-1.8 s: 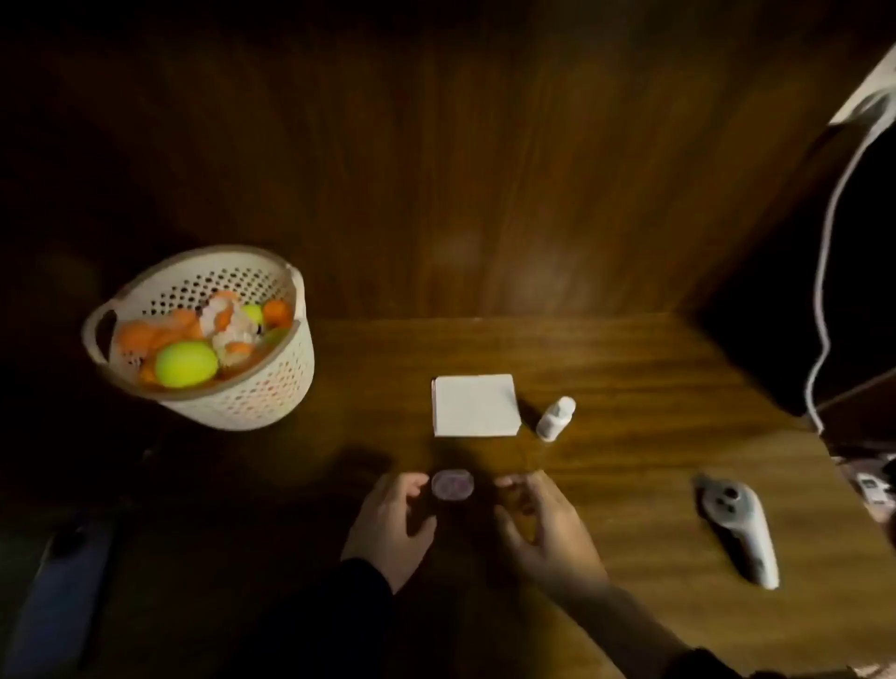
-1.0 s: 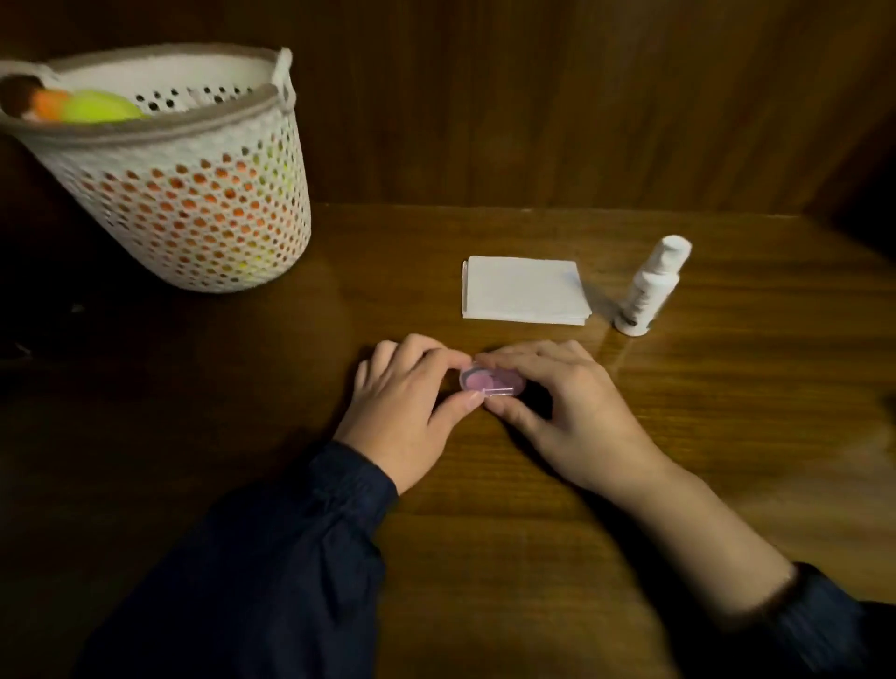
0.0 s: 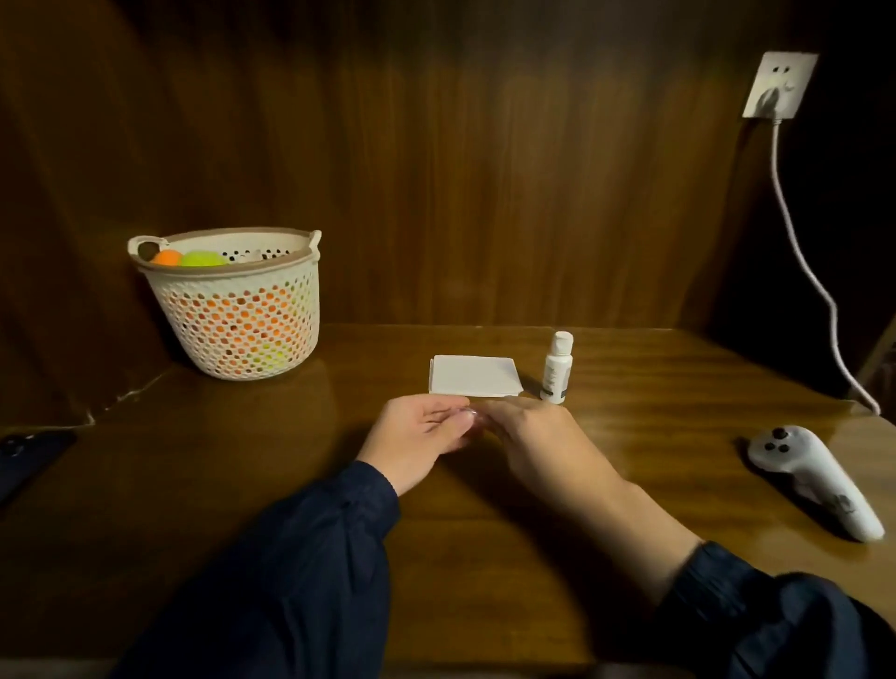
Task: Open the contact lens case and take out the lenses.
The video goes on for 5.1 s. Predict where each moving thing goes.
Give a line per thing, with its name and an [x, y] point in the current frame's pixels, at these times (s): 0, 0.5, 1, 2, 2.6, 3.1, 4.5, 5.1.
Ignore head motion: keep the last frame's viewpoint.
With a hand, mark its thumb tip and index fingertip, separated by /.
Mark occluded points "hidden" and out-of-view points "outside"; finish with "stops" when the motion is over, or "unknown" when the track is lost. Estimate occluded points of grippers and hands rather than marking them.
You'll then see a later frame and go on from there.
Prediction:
translucent two-well contact lens case: [482, 464] [482, 450] [482, 438] [464, 427] [457, 418] [459, 419] [503, 419] [510, 425]
pink round screw cap: hidden hidden [493, 438] [475, 428] [464, 425] [459, 429] hidden [519, 427]
pink round screw cap: hidden hidden [471, 433] [454, 424] [449, 409] [459, 410] hidden [502, 421]
left hand: [463, 420]/[465, 401] [454, 427]/[454, 408] [473, 444]/[463, 383] [460, 437]/[436, 381] [462, 439]/[441, 381] [466, 444]/[452, 380] [459, 424]/[445, 381] [460, 425]/[459, 409]
right hand: [496, 427]/[466, 408] [473, 428]/[458, 406] [503, 390]/[512, 384] [469, 432]/[482, 418] [469, 428]/[475, 415] [466, 431]/[477, 404] [501, 406]/[503, 379] [472, 430]/[475, 408]

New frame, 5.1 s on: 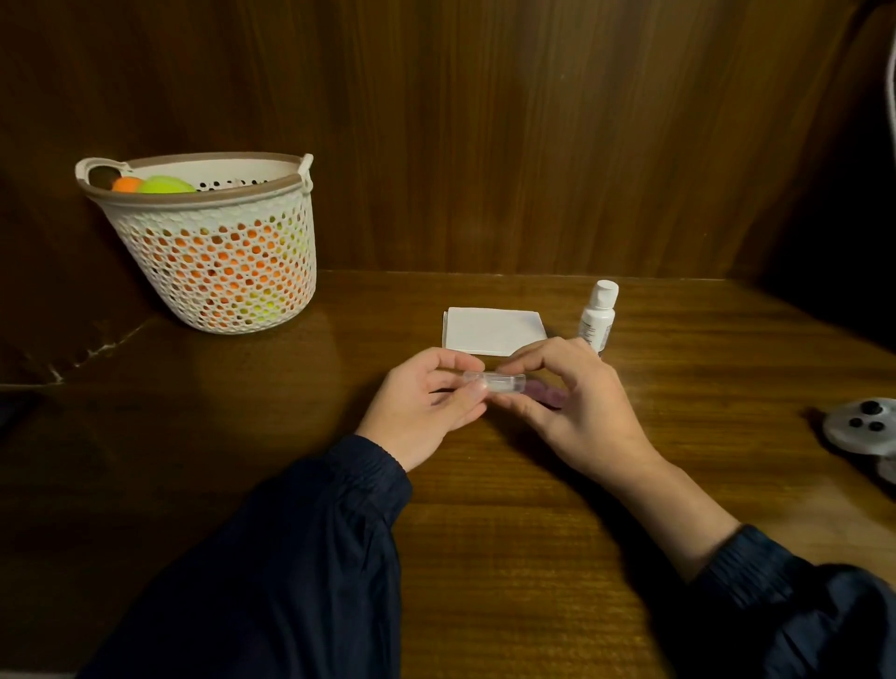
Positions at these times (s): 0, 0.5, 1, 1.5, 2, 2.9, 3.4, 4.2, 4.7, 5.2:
clear plastic hinged box: [493, 382] [475, 380] [393, 365] [383, 363] stops
translucent two-well contact lens case: [545, 393] [545, 393] [520, 402] [499, 409] [488, 415] stops
pink round screw cap: [556, 398] [556, 398] [532, 403] [511, 408] [501, 413] stops
pink round screw cap: [535, 388] [535, 388] [509, 398] [486, 407] [475, 413] stops
left hand: [482, 392]/[480, 372] [479, 388]/[470, 365] [385, 378]/[390, 354] [462, 387]/[471, 371] [488, 410]/[488, 396] [478, 416]/[488, 404] stops
right hand: [496, 399]/[500, 372] [492, 401]/[493, 364] [506, 405]/[499, 372] [491, 420]/[502, 383] [485, 422]/[501, 413] [492, 429]/[488, 417] [489, 427]/[491, 393] [480, 432]/[489, 383] [480, 431]/[487, 382] [485, 434]/[495, 380]

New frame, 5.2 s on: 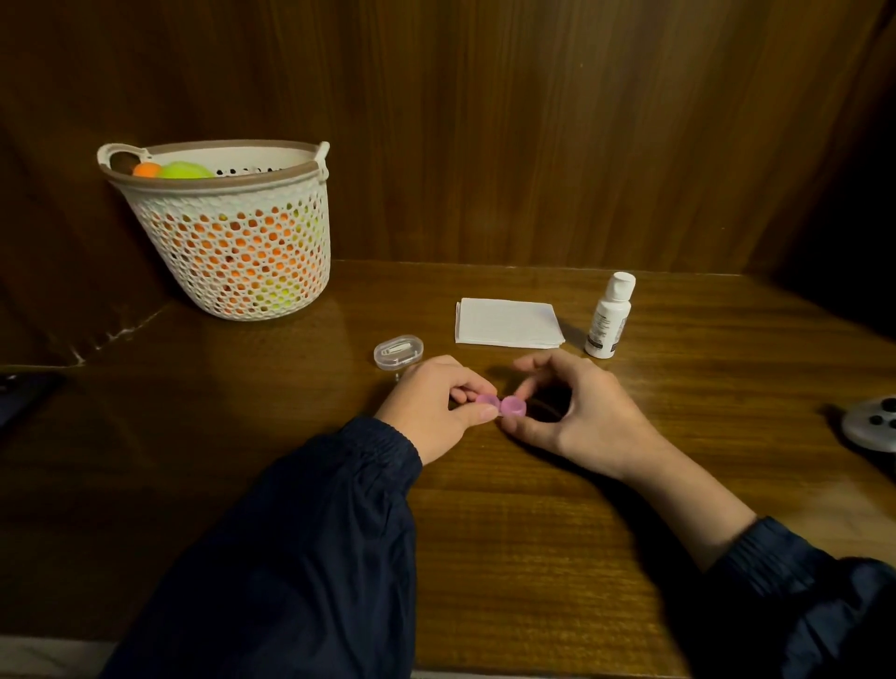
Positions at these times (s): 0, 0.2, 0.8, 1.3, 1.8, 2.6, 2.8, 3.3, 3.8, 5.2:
pink round screw cap: [512, 406] [512, 406] [513, 406] [513, 403] [532, 399] [561, 393] stops
pink round screw cap: [487, 402] [487, 402] [488, 401] [487, 401] [488, 401] [492, 398] [497, 398] [505, 400] [512, 409] [512, 414]
left hand: [492, 405]/[499, 390] [492, 405]/[499, 392] [491, 405]/[498, 391] [492, 405]/[500, 391] [489, 405]/[499, 385] [477, 387]/[471, 406] [493, 393]/[480, 404] [518, 415]/[496, 391] [506, 412]/[496, 394] [498, 415]/[501, 405]
right hand: [498, 423]/[509, 370] [494, 425]/[506, 364] [498, 426]/[504, 372] [505, 412]/[503, 383] [550, 374]/[551, 373] [536, 404]/[514, 395] [535, 407]/[513, 399] [534, 406]/[518, 377] [504, 417]/[504, 396] [504, 426]/[504, 414]

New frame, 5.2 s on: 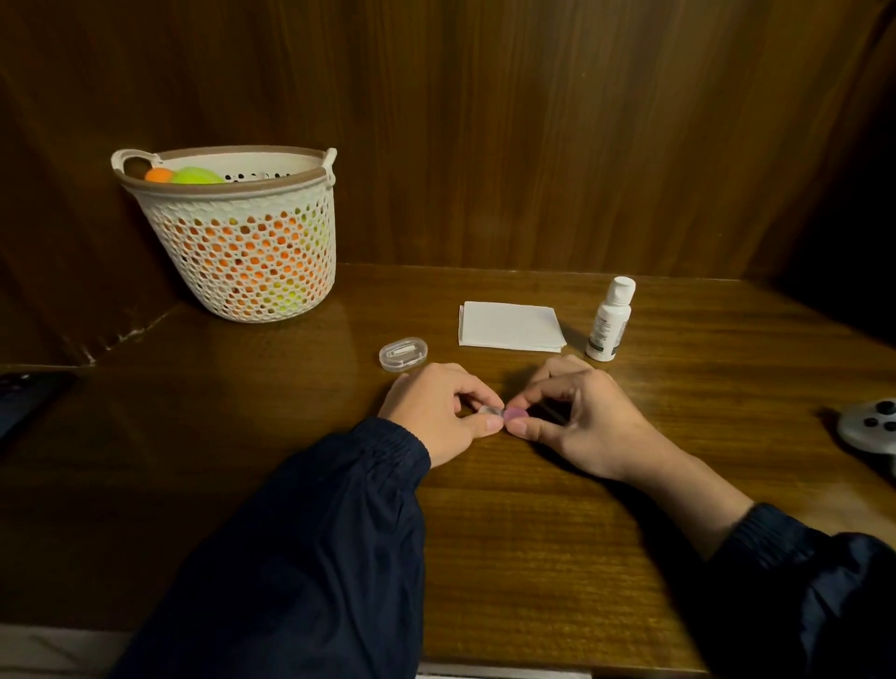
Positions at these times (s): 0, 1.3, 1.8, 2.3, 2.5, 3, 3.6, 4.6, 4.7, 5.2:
pink round screw cap: [515, 414] [515, 416] [516, 416] [516, 417] [516, 416] [516, 416] [517, 408] [542, 419] [541, 419] [542, 404]
right hand: [507, 427]/[507, 415] [513, 407]/[516, 381] [538, 407]/[521, 395] [536, 417]/[512, 392] [544, 408]/[522, 378] [529, 421]/[512, 387] [511, 415]/[507, 388] [540, 394]/[532, 387] [536, 414]/[535, 402] [535, 406]/[526, 386]

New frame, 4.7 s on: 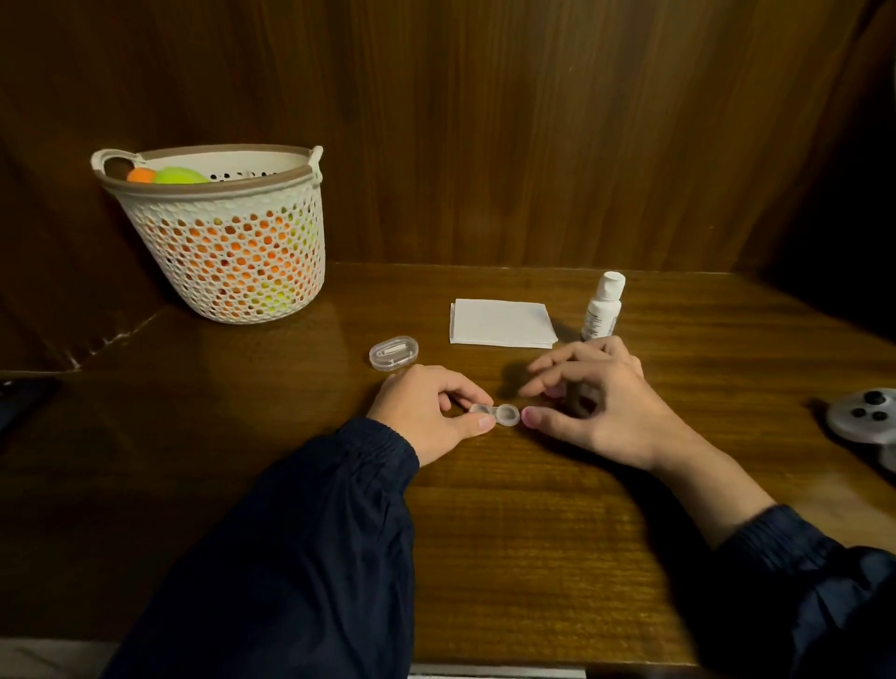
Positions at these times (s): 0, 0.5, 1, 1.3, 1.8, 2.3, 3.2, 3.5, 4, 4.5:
translucent two-well contact lens case: [494, 413] [494, 413] [495, 406] [480, 416] [224, 532] outside hidden hidden hidden hidden
left hand: [489, 416]/[492, 403] [492, 415]/[492, 401] [490, 410]/[492, 397] [475, 421]/[478, 403] [223, 544]/[225, 513] outside outside outside outside outside
right hand: [527, 411]/[526, 399] [526, 402]/[517, 383] [506, 415]/[505, 392] [491, 429]/[487, 409] [219, 559]/[226, 524] outside outside outside outside outside

